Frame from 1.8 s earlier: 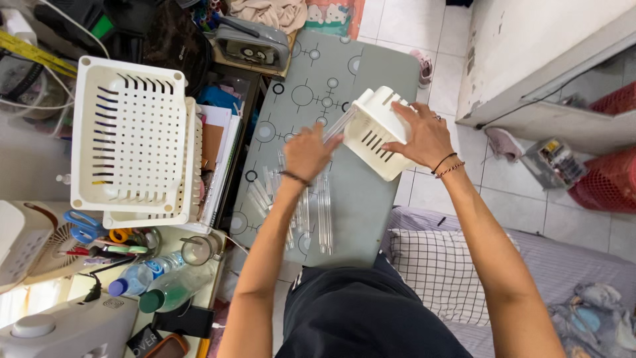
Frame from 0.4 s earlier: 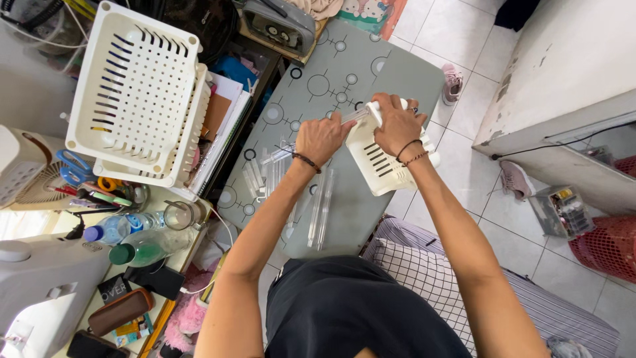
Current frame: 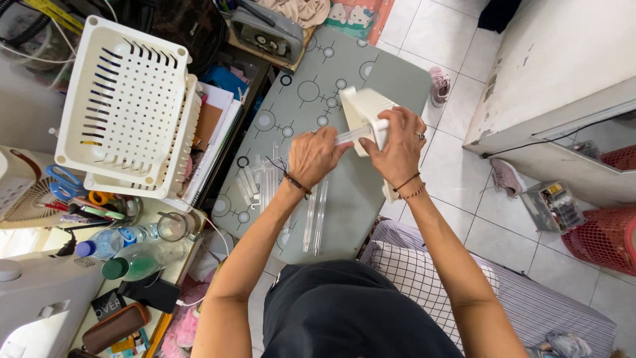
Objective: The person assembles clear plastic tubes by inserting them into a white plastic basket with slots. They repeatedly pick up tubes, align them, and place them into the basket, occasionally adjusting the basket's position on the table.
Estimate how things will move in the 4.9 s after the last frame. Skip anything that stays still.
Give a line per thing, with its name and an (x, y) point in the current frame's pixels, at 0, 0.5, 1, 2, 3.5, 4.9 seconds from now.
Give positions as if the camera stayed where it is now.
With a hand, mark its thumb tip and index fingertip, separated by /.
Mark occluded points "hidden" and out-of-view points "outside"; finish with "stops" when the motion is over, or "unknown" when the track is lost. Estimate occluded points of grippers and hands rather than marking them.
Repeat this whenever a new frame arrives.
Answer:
small white slotted plastic basket: (376, 134) (367, 115) (367, 111) (359, 112) (346, 111) (381, 178)
long clear plastic tube: (316, 147) (337, 186) (331, 185) (316, 186) (328, 193) (311, 202)
left hand: (350, 146)/(330, 142) (366, 180)/(354, 178) (371, 180)/(353, 178) (348, 178)/(345, 180) (364, 177)/(349, 183) (350, 183)/(333, 192)
right hand: (363, 143)/(381, 117) (376, 135)/(398, 130) (365, 150)/(380, 115) (352, 140)/(367, 114) (366, 123)/(388, 110) (370, 184)/(356, 159)

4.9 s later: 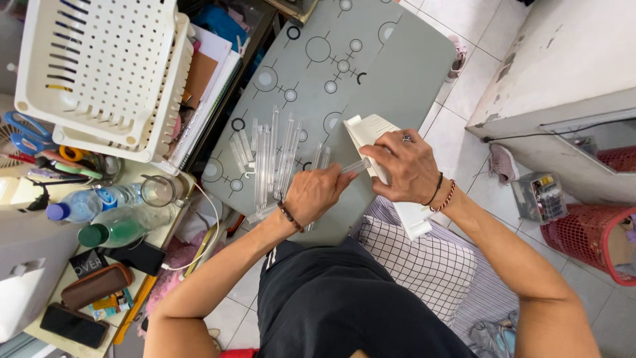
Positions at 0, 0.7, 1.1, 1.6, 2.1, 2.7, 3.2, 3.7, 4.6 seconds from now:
small white slotted plastic basket: (390, 174) (384, 167) (380, 161) (372, 157) (369, 153) (382, 132) (360, 109) (367, 109) (375, 100)
long clear plastic tube: (308, 191) (302, 165) (300, 161) (297, 153) (306, 147) (317, 157) (326, 165) (321, 169) (314, 161)
left hand: (354, 175)/(333, 182) (350, 152)/(326, 155) (347, 143)/(322, 150) (340, 135)/(317, 140) (347, 123)/(325, 130) (339, 132)/(338, 153) (345, 140)/(341, 152) (336, 144)/(334, 161) (328, 153)/(322, 158)
right hand: (376, 178)/(365, 150) (363, 143)/(356, 123) (358, 138)/(352, 119) (350, 127)/(343, 110) (360, 125)/(354, 101) (357, 114)/(349, 102) (361, 104)/(350, 99) (352, 127)/(347, 80) (339, 117)/(329, 76)

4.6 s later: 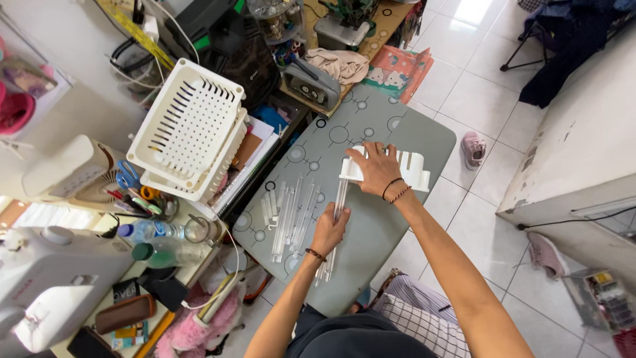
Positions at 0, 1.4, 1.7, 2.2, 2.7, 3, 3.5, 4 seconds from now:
small white slotted plastic basket: (386, 169) (361, 159) (364, 157) (362, 157) (362, 157) (354, 156) (351, 157) (368, 153)
long clear plastic tube: (337, 214) (405, 210) (410, 210) (415, 214) (413, 210) (408, 211) (407, 209) (414, 195)
left hand: (348, 208)/(344, 213) (389, 163)/(361, 126) (379, 158)/(367, 124) (379, 160)/(365, 127) (377, 162)/(368, 129) (369, 158)/(359, 127) (367, 157)/(353, 129) (368, 176)/(360, 135)
right hand: (359, 181)/(350, 152) (368, 192)/(380, 195) (377, 197)/(384, 198) (376, 199)/(386, 201) (377, 193)/(387, 197) (407, 208)/(411, 213) (404, 209)/(408, 213) (405, 203)/(419, 210)

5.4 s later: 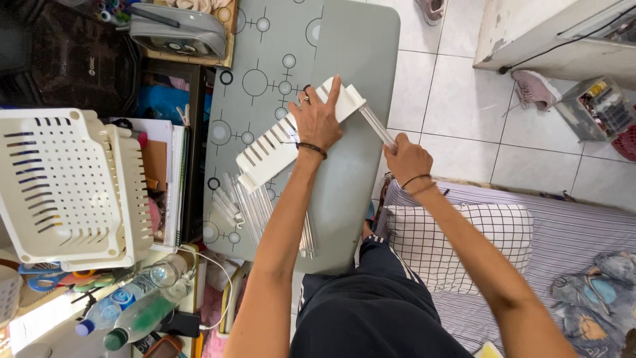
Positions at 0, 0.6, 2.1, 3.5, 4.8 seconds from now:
small white slotted plastic basket: (296, 137) (290, 125) (296, 124) (274, 118) (275, 112)
long clear plastic tube: (391, 146) (387, 137) (393, 146) (363, 143) (365, 156)
left hand: (327, 114)/(336, 69) (321, 108)/(329, 63) (330, 105)/(339, 66) (325, 89)/(333, 71) (328, 82)/(331, 74)
right hand: (382, 142)/(395, 144) (369, 137)/(383, 140) (360, 106)/(377, 113) (347, 141)/(364, 145) (350, 162)/(359, 178)

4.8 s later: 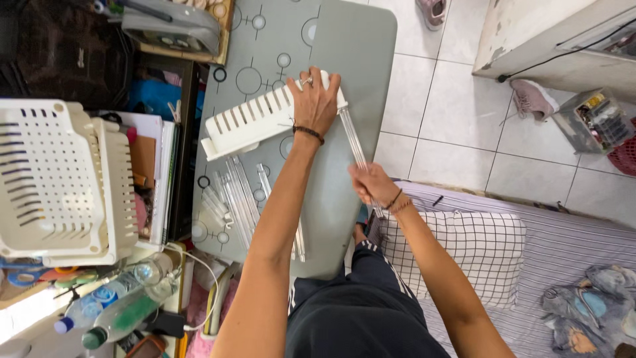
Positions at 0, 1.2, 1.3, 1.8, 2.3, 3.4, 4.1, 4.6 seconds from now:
small white slotted plastic basket: (271, 117) (267, 39) (299, 48) (372, 181) (380, 192) (376, 186) (372, 189) (377, 184)
long clear plastic tube: (362, 162) (393, 132) (395, 149) (320, 167) (292, 150) (315, 138) (303, 155) (303, 146)
left hand: (326, 88)/(328, 80) (290, 62)/(240, 21) (298, 89)/(243, 59) (329, 139)/(322, 127) (333, 153)/(326, 150) (343, 150)/(339, 143) (346, 146)/(341, 142) (351, 146)/(345, 143)
right hand: (346, 169)/(356, 185) (391, 172)/(413, 150) (396, 184)/(425, 153) (314, 170)/(319, 163) (267, 144)/(284, 146) (300, 100)/(321, 126) (293, 129)/(309, 135) (290, 133)/(319, 136)

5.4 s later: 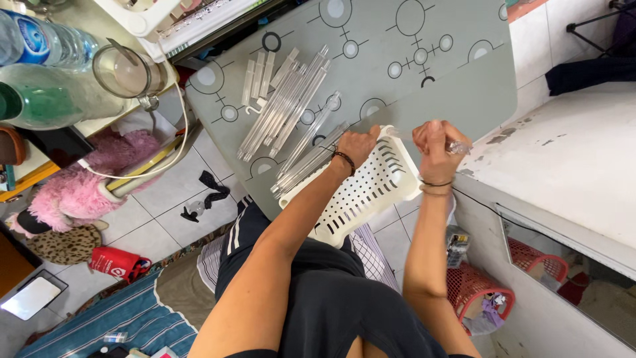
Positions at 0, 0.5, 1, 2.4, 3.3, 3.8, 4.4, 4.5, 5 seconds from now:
long clear plastic tube: (425, 140) (415, 137) (421, 139) (410, 143) (412, 143) (451, 157) (445, 198) (452, 191) (449, 201)
left hand: (368, 139)/(369, 133) (367, 142)/(367, 137) (363, 142)/(363, 137) (359, 141)/(361, 135) (357, 140)/(361, 130) (377, 136)/(378, 132) (395, 166)/(401, 160) (405, 171)/(424, 151) (408, 174)/(420, 149)
right hand: (437, 119)/(430, 143) (436, 115)/(427, 140) (446, 114)/(425, 140) (427, 122)/(411, 143) (414, 125)/(409, 150) (509, 171)/(488, 142) (420, 183)/(432, 194) (425, 183)/(439, 191) (424, 176)/(440, 173)

